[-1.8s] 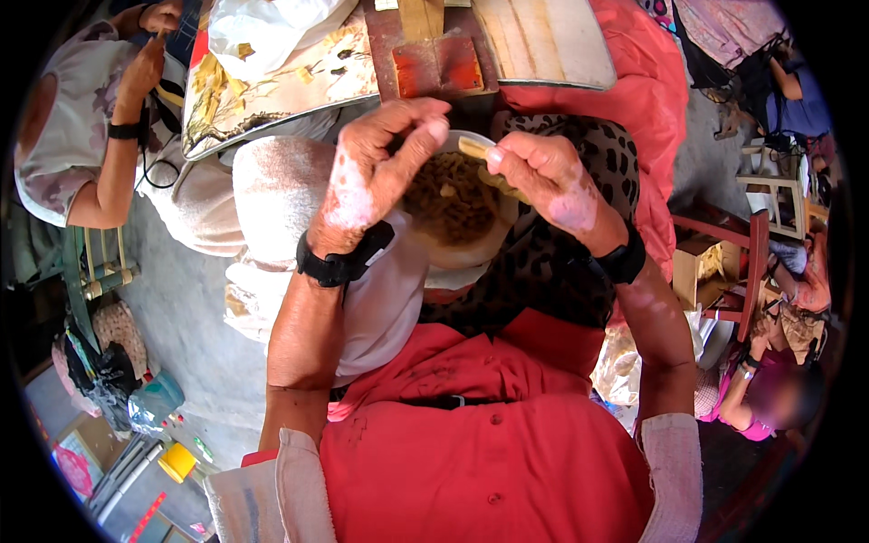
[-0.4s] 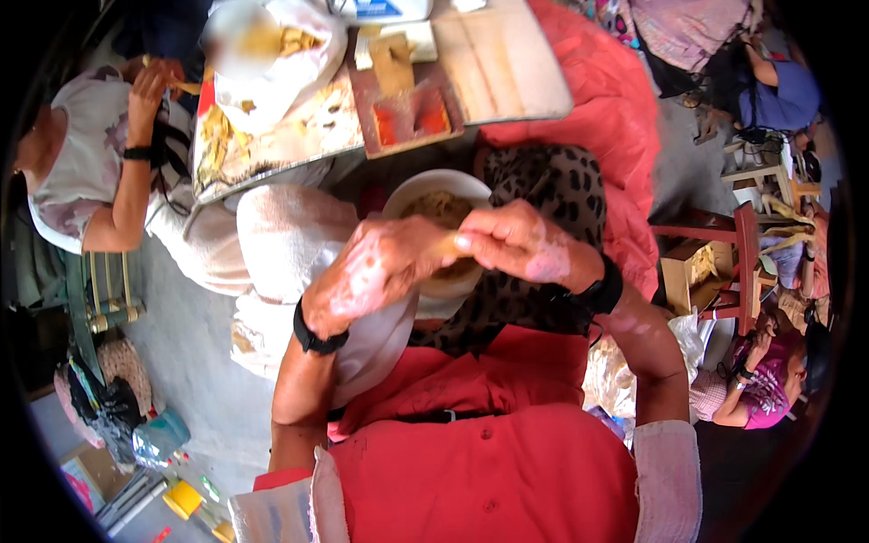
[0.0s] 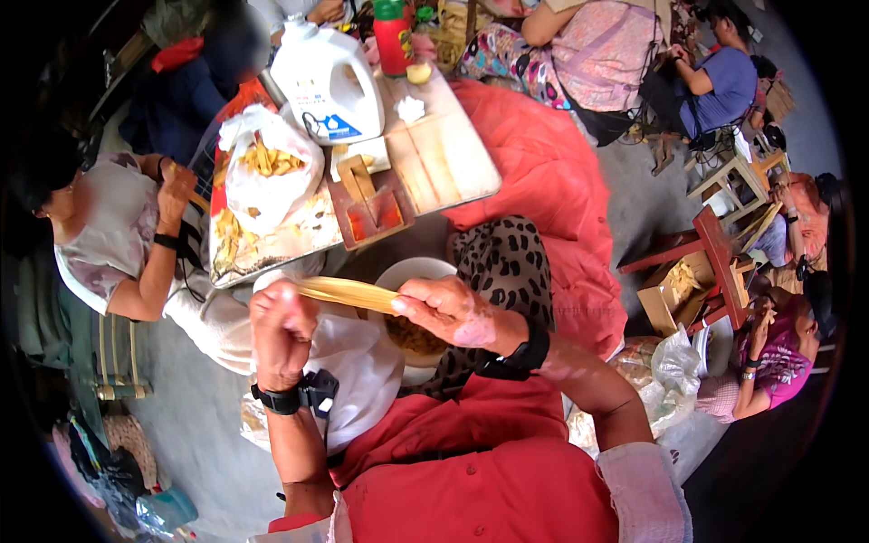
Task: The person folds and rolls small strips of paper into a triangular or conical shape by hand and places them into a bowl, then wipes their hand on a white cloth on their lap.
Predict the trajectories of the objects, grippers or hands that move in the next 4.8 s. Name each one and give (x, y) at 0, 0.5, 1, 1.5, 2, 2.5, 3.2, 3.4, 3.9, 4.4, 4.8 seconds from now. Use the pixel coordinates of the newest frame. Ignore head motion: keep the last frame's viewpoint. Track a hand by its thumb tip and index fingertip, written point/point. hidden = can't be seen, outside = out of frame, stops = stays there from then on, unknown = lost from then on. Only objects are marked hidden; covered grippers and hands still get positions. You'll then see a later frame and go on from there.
long yellow paper-like strip: (348, 292) (416, 306) (436, 305) (423, 315) (437, 331) (437, 344) (432, 330) (432, 329) (419, 337) (423, 322) (417, 315)
left hand: (286, 289)/(295, 310) (422, 339)/(426, 316) (437, 349)/(439, 338) (398, 314)/(395, 293) (431, 338)/(435, 325) (427, 355)/(432, 363) (423, 335)/(434, 339) (419, 334)/(428, 339) (391, 340)/(400, 343) (382, 333)/(389, 328) (402, 332)/(410, 299)
right hand: (396, 309)/(402, 308) (428, 336)/(422, 338) (448, 317)/(438, 327) (439, 327)/(435, 327) (441, 341)/(438, 340) (444, 350)/(443, 348) (451, 336)/(459, 333) (452, 336)/(461, 333) (446, 350)/(451, 327) (466, 325)/(468, 323) (452, 317)/(455, 315)

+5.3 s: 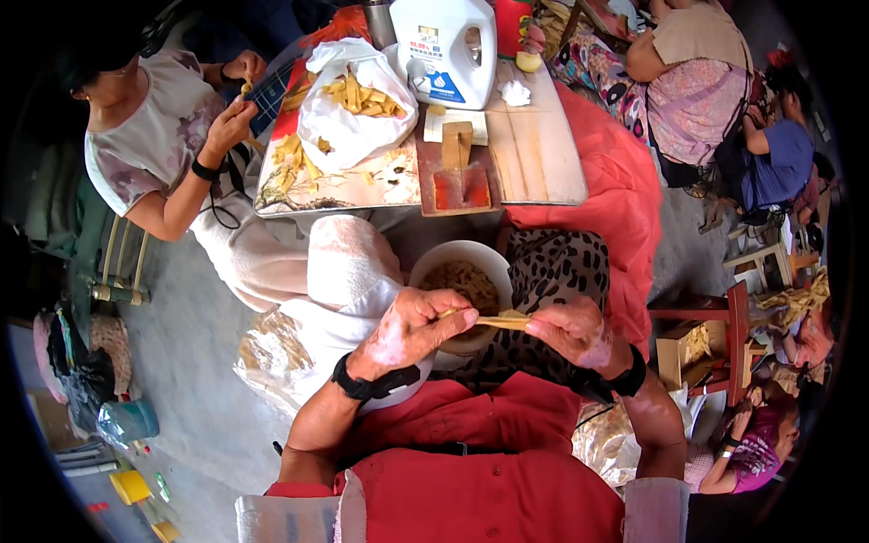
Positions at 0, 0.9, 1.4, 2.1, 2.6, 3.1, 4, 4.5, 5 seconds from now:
long yellow paper-like strip: (501, 322) (470, 179) (496, 226) (486, 312) (468, 313) (459, 340) (500, 309) (502, 300) (495, 311)
left hand: (471, 318)/(469, 317) (440, 166)/(442, 182) (418, 184)/(429, 213) (479, 305)/(477, 309) (477, 325)/(471, 303) (424, 334)/(408, 348) (498, 344)/(504, 337) (483, 301)/(479, 273) (480, 304)/(488, 301)
right hand: (528, 331)/(528, 327) (499, 186)/(501, 194) (514, 236)/(519, 245) (498, 319)/(500, 320) (492, 335)/(498, 333) (500, 354)/(501, 351) (513, 320)/(497, 339) (516, 309)/(504, 314) (498, 327)/(502, 333)

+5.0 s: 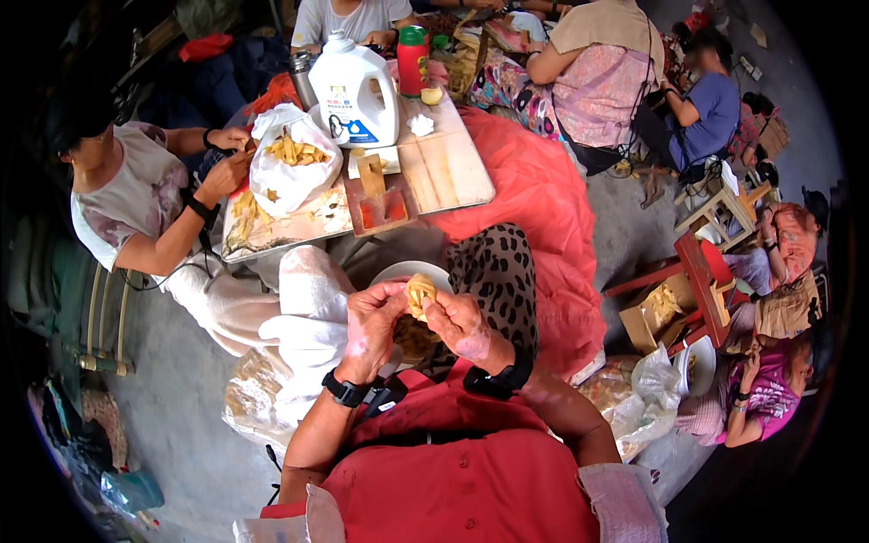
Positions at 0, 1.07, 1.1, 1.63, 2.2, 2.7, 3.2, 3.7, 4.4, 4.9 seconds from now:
long yellow paper-like strip: (420, 295) (419, 310) (419, 312) (430, 300) (424, 303) (428, 301) (434, 300) (392, 258) (389, 202) (423, 238)
left hand: (406, 291)/(413, 289) (416, 315)/(421, 317) (417, 317)/(421, 321) (420, 308)/(422, 314) (412, 307)/(420, 316) (386, 303)/(395, 311) (426, 311)/(428, 296) (362, 251)/(363, 263) (367, 197)/(369, 209) (358, 214)/(366, 240)
right hand: (424, 306)/(431, 313) (427, 321)/(438, 325) (428, 321)/(439, 326) (442, 308)/(454, 314) (438, 319)/(446, 304) (460, 304)/(461, 302) (450, 300)/(455, 300) (420, 260)/(427, 262) (408, 200)/(415, 209) (436, 238)/(438, 247)

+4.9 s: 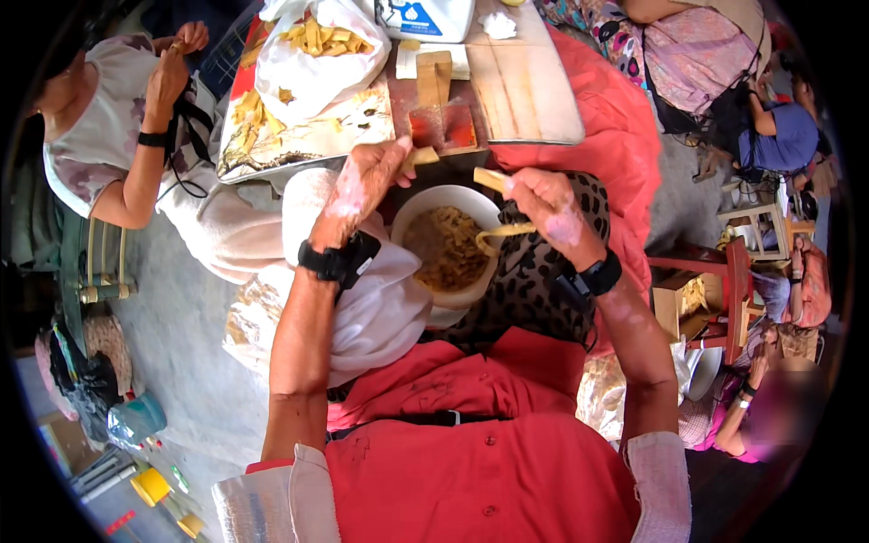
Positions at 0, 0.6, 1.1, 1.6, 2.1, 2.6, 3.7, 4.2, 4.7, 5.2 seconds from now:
long yellow paper-like strip: (493, 181) (486, 282) (469, 280) (467, 309) (350, 279) (401, 239) (493, 268) (479, 268) (491, 271) (487, 274)
left hand: (408, 137)/(413, 171) (477, 275)/(477, 270) (471, 311)/(494, 266) (454, 325)/(435, 318) (243, 247)/(257, 290) (417, 293)/(425, 242) (459, 290)/(456, 276) (458, 275)/(460, 268) (484, 279)/(497, 281) (477, 286)/(465, 272)
right hand: (512, 187)/(510, 197) (500, 289)/(503, 289) (489, 295)/(490, 293) (492, 316)/(493, 308) (416, 305)/(427, 296) (425, 285)/(426, 283) (504, 269)/(484, 288) (484, 277)/(478, 290) (501, 273)/(476, 273) (497, 286)/(502, 290)

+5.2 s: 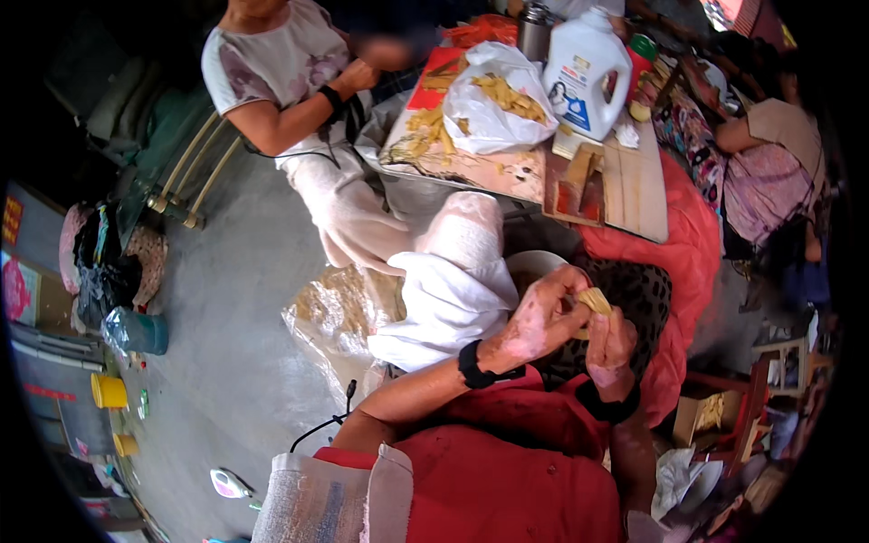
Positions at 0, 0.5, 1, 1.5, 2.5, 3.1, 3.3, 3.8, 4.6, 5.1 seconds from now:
long yellow paper-like strip: (593, 303) (578, 301) (586, 307) (588, 304) (587, 195) (597, 233) (593, 251) (572, 262) (568, 265) (585, 250)
left hand: (587, 307)/(583, 294) (575, 296)/(577, 310) (559, 296)/(555, 310) (583, 320)/(590, 292) (573, 180)/(568, 195) (555, 200)/(544, 212) (576, 222)/(564, 226) (560, 244)/(555, 246) (547, 245)/(539, 259) (584, 270)/(592, 258)
right hand: (596, 315)/(596, 321) (582, 312)/(595, 299) (611, 320)/(613, 315) (608, 317)/(606, 311) (603, 204)/(602, 212) (608, 241)/(608, 253) (604, 261)/(603, 269) (591, 283)/(592, 290) (588, 288)/(581, 295) (589, 268)/(576, 281)

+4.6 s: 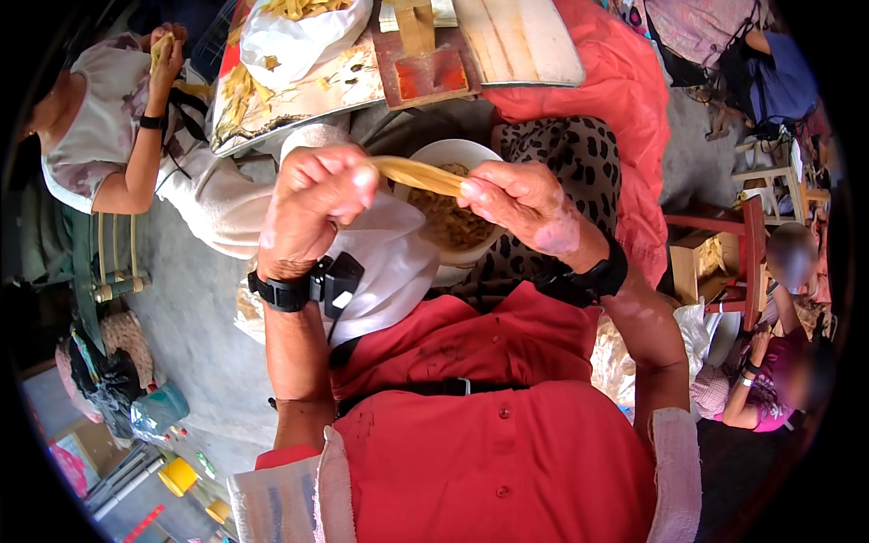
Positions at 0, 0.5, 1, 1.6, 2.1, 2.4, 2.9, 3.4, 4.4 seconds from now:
long yellow paper-like strip: (418, 175) (457, 136) (469, 136) (459, 155) (457, 153) (453, 157) (457, 162) (460, 186) (472, 195)
left hand: (360, 169)/(364, 190) (464, 163)/(472, 142) (471, 174)/(471, 156) (440, 152)/(439, 143) (454, 155)/(463, 151) (445, 153)/(461, 143) (453, 165)/(463, 172) (445, 185)/(459, 200) (450, 203)/(451, 183)
right hand: (469, 191)/(469, 201) (470, 158)/(462, 180) (482, 147)/(467, 171) (467, 167)/(459, 185) (466, 171)/(462, 184) (464, 167)/(462, 182) (470, 179)/(481, 185) (476, 202)/(488, 190) (501, 208)/(502, 204)

